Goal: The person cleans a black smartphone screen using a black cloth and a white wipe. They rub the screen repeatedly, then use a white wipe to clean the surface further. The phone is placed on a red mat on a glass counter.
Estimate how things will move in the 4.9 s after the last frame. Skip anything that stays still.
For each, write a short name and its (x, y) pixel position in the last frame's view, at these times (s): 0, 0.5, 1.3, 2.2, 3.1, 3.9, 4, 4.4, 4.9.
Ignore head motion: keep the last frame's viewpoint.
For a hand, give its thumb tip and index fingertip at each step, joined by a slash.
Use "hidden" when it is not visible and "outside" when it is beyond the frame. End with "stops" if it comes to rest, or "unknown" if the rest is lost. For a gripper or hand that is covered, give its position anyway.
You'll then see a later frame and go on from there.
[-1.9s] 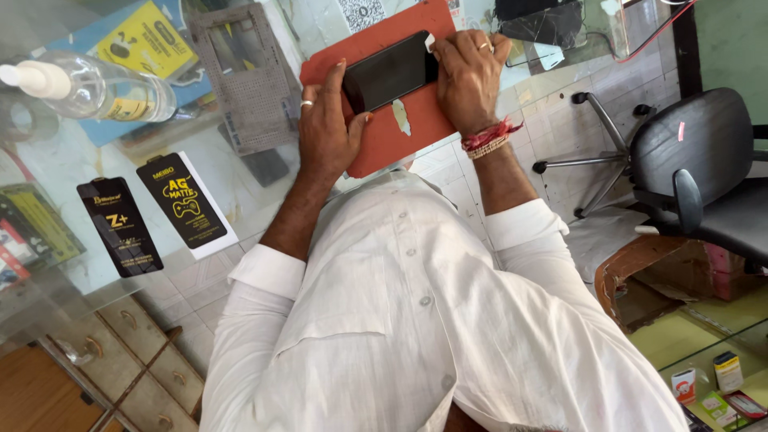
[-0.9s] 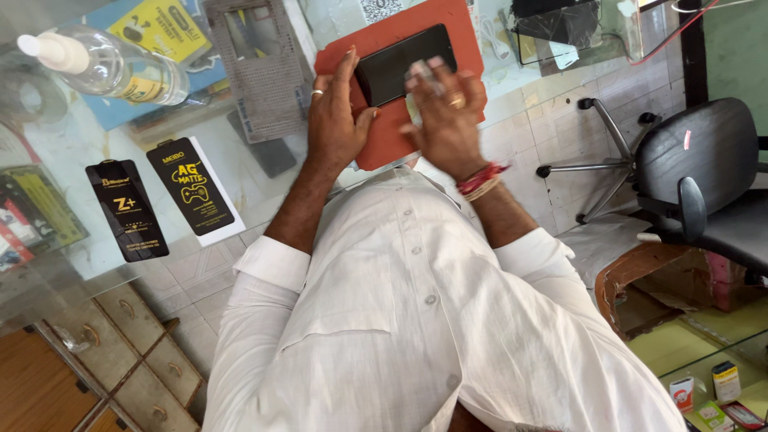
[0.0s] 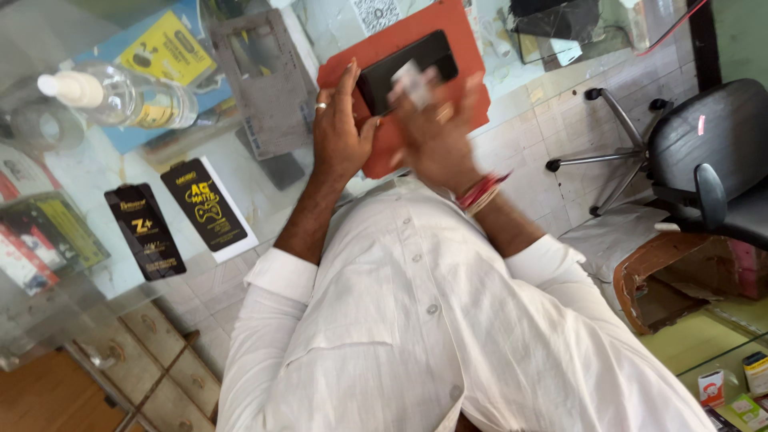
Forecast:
small white wipe: (410, 82) (411, 70) (435, 48) (376, 85) (371, 70) (369, 69) (383, 79) (384, 87) (372, 76)
left hand: (377, 118)/(351, 64) (354, 119)/(347, 62) (356, 119)/(346, 63) (351, 107)/(335, 60) (357, 112)/(339, 68) (354, 112)/(333, 63) (351, 109)/(329, 61) (347, 109)/(332, 58) (345, 107)/(322, 60)
right hand: (388, 142)/(403, 81) (390, 155)/(412, 84) (391, 147)/(415, 71) (372, 162)/(387, 88) (375, 149)/(388, 78) (373, 158)/(381, 92) (385, 153)/(393, 84) (377, 161)/(384, 86) (363, 166)/(365, 90)

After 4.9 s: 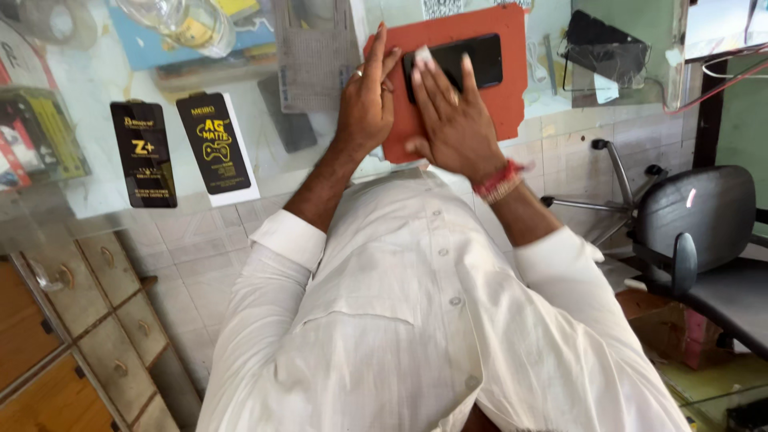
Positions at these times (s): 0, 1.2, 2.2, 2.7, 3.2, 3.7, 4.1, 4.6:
small white wipe: (422, 58) (435, 37) (460, 179) (503, 132) hidden hidden hidden hidden
left hand: (382, 83)/(376, 28) (383, 104)/(353, 20) (397, 105)/(377, 31) (398, 104)/(383, 44) (401, 102)/(393, 57) (405, 101)/(400, 55) (418, 98)/(405, 53) (425, 101)/(419, 61)
right hand: (389, 144)/(410, 70) (399, 128)/(426, 50) (463, 174)/(467, 175) (499, 130)/(497, 129) (487, 80)/(488, 75) (465, 78)/(473, 71) (515, 149)/(521, 145) (564, 48)/(575, 46)

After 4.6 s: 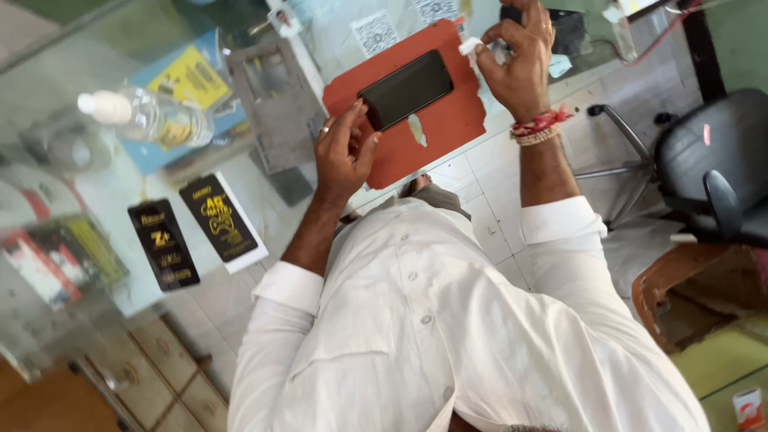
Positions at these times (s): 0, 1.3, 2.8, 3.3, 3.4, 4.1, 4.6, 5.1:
folded white wipe: (469, 47) (354, 149) (94, 119) (110, 113) (112, 112) (325, 33) (431, 94) (427, 105)
crumpled pinkish-white tissue: (499, 52) (479, 62) stops
left hand: (376, 132)/(358, 100) (333, 148)/(313, 122) (190, 122)/(112, 129) (188, 120)/(112, 123) (189, 119)/(115, 122) (215, 168)/(137, 182) (316, 189)/(290, 179) (353, 176)/(341, 161)
right hand: (488, 48)/(496, 44) (366, 135)/(360, 133) (111, 107)/(104, 104) (108, 107)/(102, 107) (110, 107)/(104, 108) (349, 43)/(342, 33) (413, 148)/(428, 102) (398, 167)/(407, 103)

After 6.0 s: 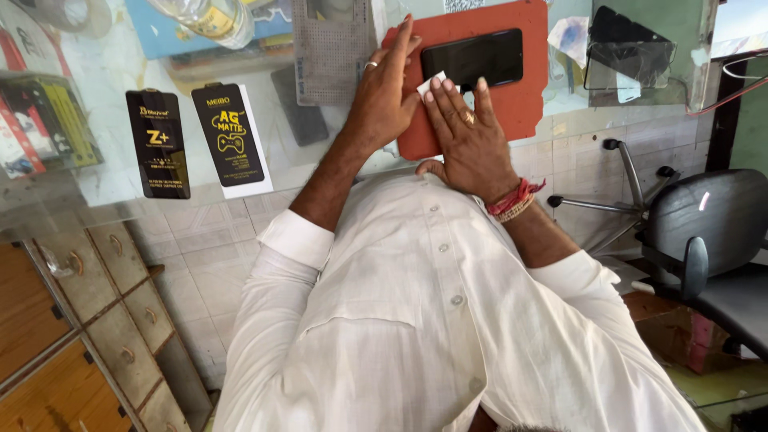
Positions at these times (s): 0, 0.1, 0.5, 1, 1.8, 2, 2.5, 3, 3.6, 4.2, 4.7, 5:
folded white wipe: (431, 84) (447, 83) (433, 79) (461, 72) (484, 65) (502, 65) (497, 68) (501, 73) (494, 65) (450, 69) (479, 39) (448, 49)
left hand: (413, 93)/(405, 21) (423, 103)/(406, 23) (425, 104)/(406, 19) (424, 104)/(410, 19) (431, 104)/(415, 19) stops
right hand: (414, 172)/(436, 96) (429, 165)/(455, 92) (416, 158)/(444, 84) (432, 152)/(463, 79) (442, 138)/(480, 74) (446, 134)/(490, 68) (456, 131)/(486, 78) (451, 134)/(488, 76) (448, 130)/(482, 68) (435, 129)/(465, 62) (438, 110)/(470, 46) (423, 116)/(454, 51)

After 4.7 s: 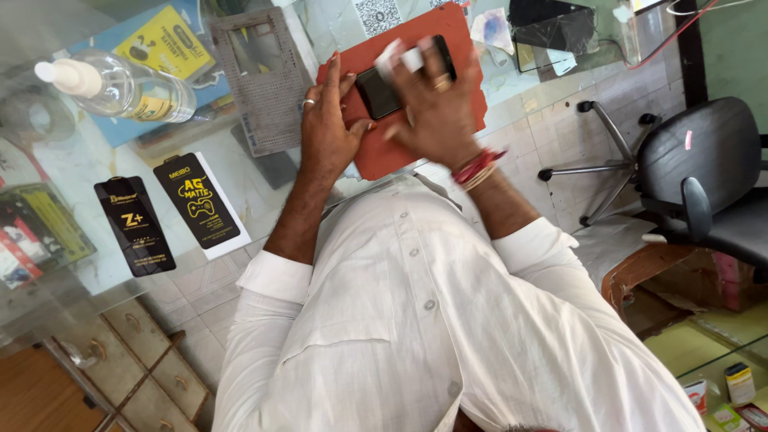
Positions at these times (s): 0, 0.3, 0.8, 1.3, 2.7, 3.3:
folded white wipe: (397, 59) (370, 75) (363, 75) (373, 114) (443, 64) (455, 76)
right hand: (378, 133)/(391, 67) (364, 142)/(377, 75) (352, 153)/(358, 80) (371, 188)/(366, 116) (411, 140)/(440, 65) (423, 134)/(449, 66)

